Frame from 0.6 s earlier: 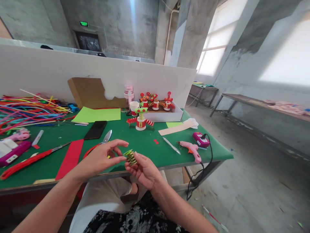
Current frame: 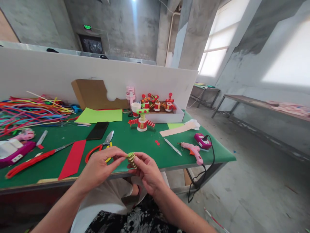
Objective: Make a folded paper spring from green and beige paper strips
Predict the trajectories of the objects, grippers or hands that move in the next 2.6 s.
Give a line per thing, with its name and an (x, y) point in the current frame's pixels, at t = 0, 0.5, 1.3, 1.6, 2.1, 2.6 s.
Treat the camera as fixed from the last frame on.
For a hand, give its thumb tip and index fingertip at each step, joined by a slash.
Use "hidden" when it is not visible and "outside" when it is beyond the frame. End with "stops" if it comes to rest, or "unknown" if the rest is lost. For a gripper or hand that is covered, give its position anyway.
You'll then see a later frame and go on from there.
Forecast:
green and beige folded paper spring: (132, 161) (134, 160) (133, 164) (132, 165) (135, 169) (133, 175)
left hand: (126, 157)/(127, 158) (127, 160)/(129, 162) (128, 159)/(128, 161) (125, 158)/(125, 161) (128, 163)/(129, 166) (131, 166)/(133, 172)
right hand: (134, 157)/(132, 155) (135, 156)/(133, 155) (135, 154)/(130, 160) (136, 154)/(131, 159) (137, 159)/(134, 161) (134, 170)/(136, 167)

